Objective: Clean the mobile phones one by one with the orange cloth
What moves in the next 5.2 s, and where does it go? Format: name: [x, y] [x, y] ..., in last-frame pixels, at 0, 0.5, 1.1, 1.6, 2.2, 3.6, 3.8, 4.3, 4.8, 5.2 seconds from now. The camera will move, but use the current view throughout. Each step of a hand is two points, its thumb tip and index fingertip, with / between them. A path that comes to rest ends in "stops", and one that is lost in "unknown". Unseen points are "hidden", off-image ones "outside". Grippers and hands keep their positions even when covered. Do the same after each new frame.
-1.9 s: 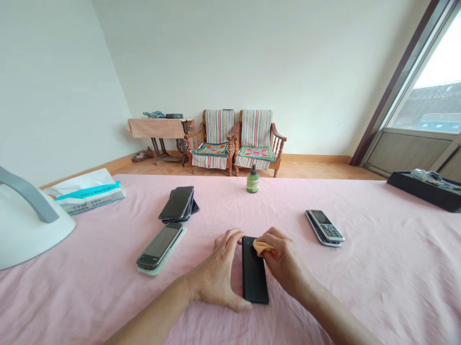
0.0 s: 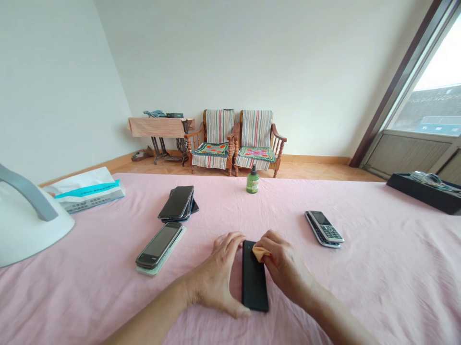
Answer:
orange cloth: [260, 253] [265, 248] [254, 253] [255, 255] [254, 254] [255, 245] [271, 242] [266, 269] [276, 253] [275, 262]
black keypad phone: [254, 277] [255, 277] [254, 279] [256, 282] [256, 280] [256, 274] [256, 273] [248, 256] [242, 253] [258, 254]
left hand: [248, 320]/[248, 241] [250, 321]/[250, 242] [249, 319]/[250, 243] [250, 324]/[251, 246] [251, 322]/[252, 244] [250, 318]/[250, 237] [249, 316]/[249, 236] [243, 291]/[239, 229] [240, 285]/[236, 226] [270, 287]/[249, 225]
right hand: [271, 259]/[259, 262] [271, 250]/[261, 253] [266, 257]/[253, 263] [265, 256]/[253, 262] [265, 256]/[255, 265] [263, 248]/[251, 249] [272, 242]/[264, 245] [271, 273]/[266, 280] [275, 253]/[269, 258] [274, 265]/[265, 270]

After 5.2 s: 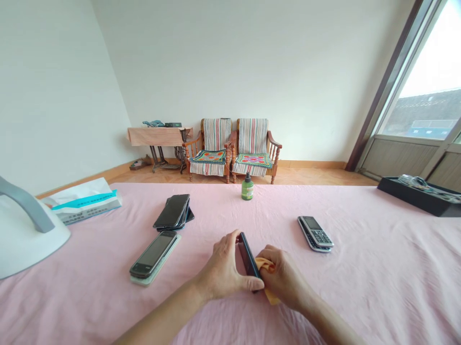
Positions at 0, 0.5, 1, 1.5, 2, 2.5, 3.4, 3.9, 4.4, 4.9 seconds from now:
orange cloth: [266, 268] [268, 263] [259, 262] [253, 252] [263, 274] [269, 308] [252, 270] [246, 265] [239, 256] [223, 239]
black keypad phone: [249, 261] [251, 263] [248, 270] [251, 274] [252, 276] [250, 276] [251, 283] [251, 283] [251, 283] [247, 267]
left hand: [260, 293]/[241, 232] [253, 305]/[246, 234] [244, 308]/[241, 230] [245, 310]/[245, 239] [250, 316]/[245, 238] [252, 316]/[245, 237] [247, 266]/[247, 257] [241, 253]/[241, 245] [243, 252]/[245, 257] [226, 235]/[228, 239]
right hand: [265, 271]/[257, 276] [270, 263]/[264, 269] [267, 269]/[255, 270] [258, 257]/[250, 261] [269, 278]/[257, 283] [277, 315]/[265, 333] [245, 260]/[247, 253] [248, 259]/[250, 261] [250, 267]/[246, 262] [250, 281]/[253, 249]

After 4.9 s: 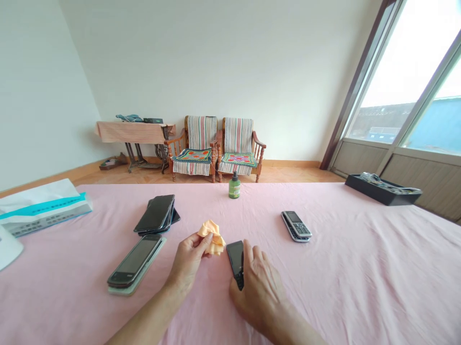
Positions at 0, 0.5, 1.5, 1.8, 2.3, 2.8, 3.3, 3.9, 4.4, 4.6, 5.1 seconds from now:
orange cloth: [212, 238] [214, 238] [215, 239] [214, 239] [214, 239] [216, 241] [226, 248] [232, 256] [237, 257] [238, 258] [240, 254]
black keypad phone: [237, 263] [280, 224] [295, 219] [295, 219] [284, 221] [286, 227] stops
grey touchscreen phone: [135, 261] [135, 261] [135, 261] [135, 261] [135, 261] [135, 261] [135, 261] [135, 261] [135, 261] [138, 260] [156, 256]
stacked silver keypad phones: [296, 226] [296, 226] [296, 226] [291, 225] [279, 227] [283, 236] stops
left hand: [216, 234]/[217, 237] [217, 235]/[218, 237] [218, 236]/[218, 243] [218, 236]/[218, 240] [218, 235]/[219, 240] [221, 238]/[222, 240] [230, 247]/[233, 249] [232, 250]/[230, 254] [148, 265]/[146, 256] [136, 274]/[123, 268] [152, 268]/[150, 260]
right hand: [240, 276]/[242, 245] [281, 234]/[290, 217] [295, 224]/[306, 211] [290, 227]/[306, 211] [280, 231]/[295, 212] [245, 238]/[244, 222] [233, 250]/[226, 244] [235, 251]/[227, 247] [238, 249]/[235, 251] [237, 251]/[235, 253] [241, 246]/[239, 248]

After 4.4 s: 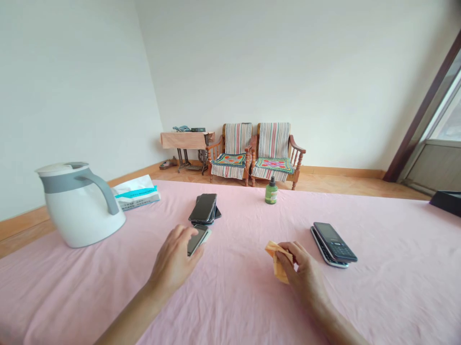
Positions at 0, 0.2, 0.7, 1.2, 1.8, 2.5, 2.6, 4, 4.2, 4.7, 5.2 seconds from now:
orange cloth: [277, 259] [278, 260] [280, 257] [285, 258] [273, 269] [269, 282] [269, 283] [263, 258] [266, 281] [261, 272] [260, 270]
grey touchscreen phone: [194, 241] [194, 241] [207, 241] [258, 258] [260, 260] [261, 261] stops
left hand: [202, 246]/[200, 238] [192, 252]/[184, 245] [205, 250]/[202, 243] [260, 283]/[258, 252] [265, 295]/[262, 246] [257, 293]/[268, 228] [260, 295]/[271, 230] [252, 283]/[257, 291] [253, 285]/[256, 294] [254, 284]/[260, 292] [253, 284]/[261, 290]
right hand: [278, 251]/[275, 253] [278, 253]/[274, 255] [282, 249]/[279, 250] [286, 250]/[282, 253] [271, 263]/[266, 268] [267, 277]/[258, 282] [268, 278]/[258, 284] [267, 258]/[257, 262] [269, 273]/[257, 279] [265, 264]/[254, 272] [265, 261]/[258, 271]

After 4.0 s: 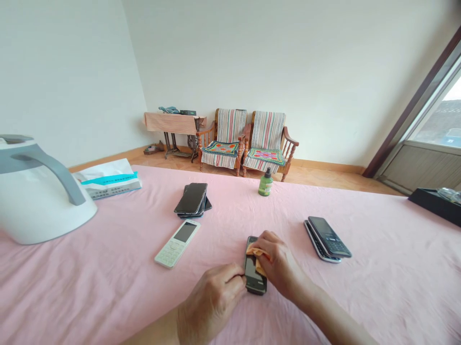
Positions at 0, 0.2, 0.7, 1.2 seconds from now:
orange cloth: [256, 256] [260, 282] [255, 271] [253, 270]
right hand: [261, 256]/[250, 261] [264, 273]/[251, 280] [259, 263]/[247, 272] [259, 260]/[251, 271]

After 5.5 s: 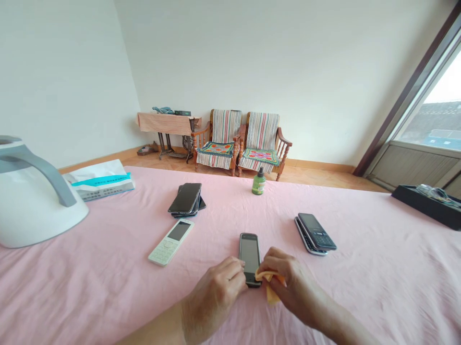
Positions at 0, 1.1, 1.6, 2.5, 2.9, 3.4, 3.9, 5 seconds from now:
orange cloth: [269, 282] [264, 286] [265, 281] [262, 274] [255, 284] [247, 283] [252, 283] [265, 288]
right hand: [273, 275]/[260, 281] [272, 285]/[256, 289] [274, 286]/[258, 290] [274, 280]/[258, 281] [264, 281]/[248, 293] [261, 279]/[245, 292] [268, 282]/[249, 294] [277, 288]/[255, 296]

